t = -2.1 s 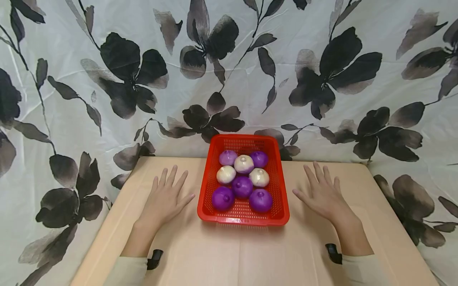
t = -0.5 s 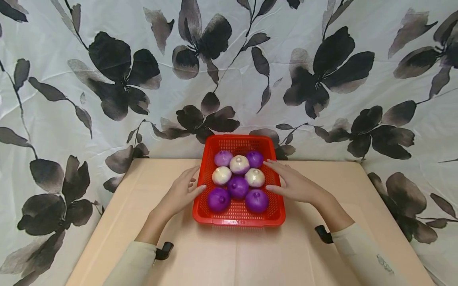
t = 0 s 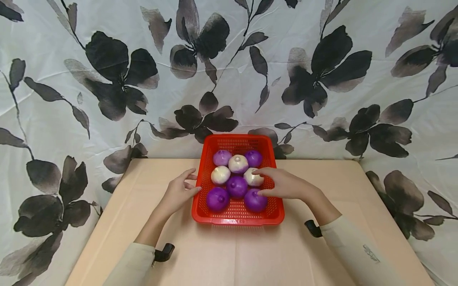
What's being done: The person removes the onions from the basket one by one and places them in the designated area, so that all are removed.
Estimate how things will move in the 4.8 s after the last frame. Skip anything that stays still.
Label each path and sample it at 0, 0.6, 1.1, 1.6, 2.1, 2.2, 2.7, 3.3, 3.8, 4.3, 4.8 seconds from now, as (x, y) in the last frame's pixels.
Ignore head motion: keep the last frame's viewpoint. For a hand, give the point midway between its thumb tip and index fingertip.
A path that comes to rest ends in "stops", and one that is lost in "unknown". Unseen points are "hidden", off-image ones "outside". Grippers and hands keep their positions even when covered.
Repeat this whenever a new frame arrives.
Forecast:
purple onion: (255, 201) (255, 201) (255, 202) (256, 208) (255, 208) (255, 207) (254, 207) (253, 205) (253, 202) (251, 185) (270, 160)
right hand: (254, 184) (249, 195) (252, 200) (252, 209) (250, 212) (249, 211) (248, 211) (248, 208) (248, 204) (247, 183) (268, 157)

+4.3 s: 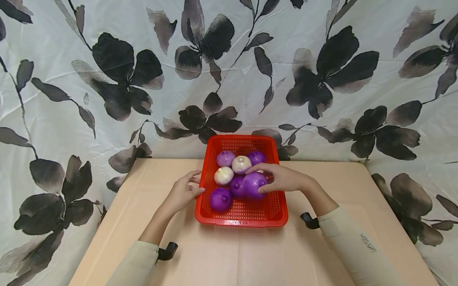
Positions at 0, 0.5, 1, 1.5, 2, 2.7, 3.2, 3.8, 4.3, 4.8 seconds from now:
purple onion: (255, 186) (274, 161) (293, 157) (293, 160) (289, 164) stops
right hand: (251, 184) (272, 158) (294, 151) (293, 154) (291, 159) (289, 161) (289, 161) (289, 161) (292, 157) (285, 151)

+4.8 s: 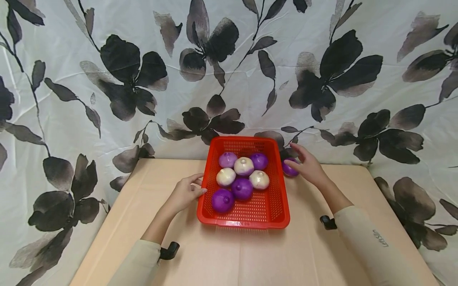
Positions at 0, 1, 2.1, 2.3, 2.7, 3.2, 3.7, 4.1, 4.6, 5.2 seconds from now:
purple onion: (223, 200) (223, 200) (223, 200) (223, 201) (222, 202) (222, 202) (222, 196) (229, 184) (248, 169) (292, 153)
right hand: (287, 153) (236, 168) (221, 197) (220, 200) (220, 202) (218, 203) (218, 197) (225, 184) (246, 167) (292, 150)

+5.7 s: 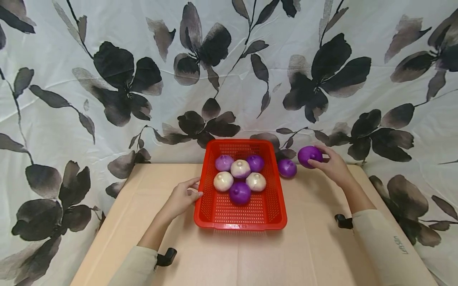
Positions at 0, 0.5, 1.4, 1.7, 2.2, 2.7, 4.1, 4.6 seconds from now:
purple onion: (310, 157) (314, 164) (312, 171) stops
right hand: (312, 153) (317, 160) (317, 166) unknown

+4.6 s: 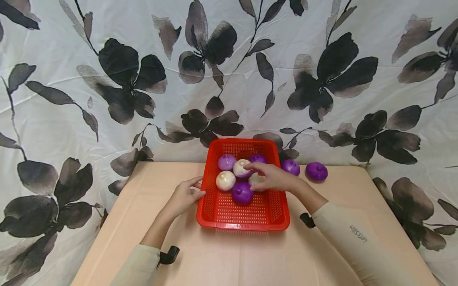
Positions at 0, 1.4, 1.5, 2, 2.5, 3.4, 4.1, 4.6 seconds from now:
purple onion: (243, 193) (241, 196) (241, 197) (242, 196) (244, 190) (275, 173) (315, 161) (340, 158)
right hand: (246, 179) (236, 198) (236, 198) (236, 198) (239, 191) (273, 173) (314, 161) (341, 157)

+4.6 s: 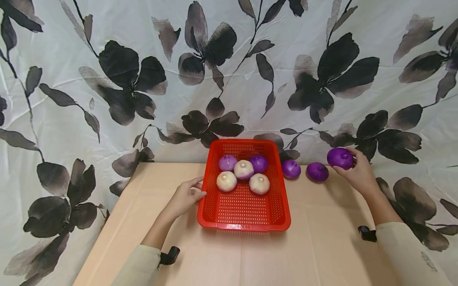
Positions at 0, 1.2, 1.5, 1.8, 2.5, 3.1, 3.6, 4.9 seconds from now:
purple onion: (341, 159) (346, 172) stops
right hand: (342, 157) (351, 172) (351, 171) (351, 171) (354, 171) (346, 157) (307, 147) (240, 154)

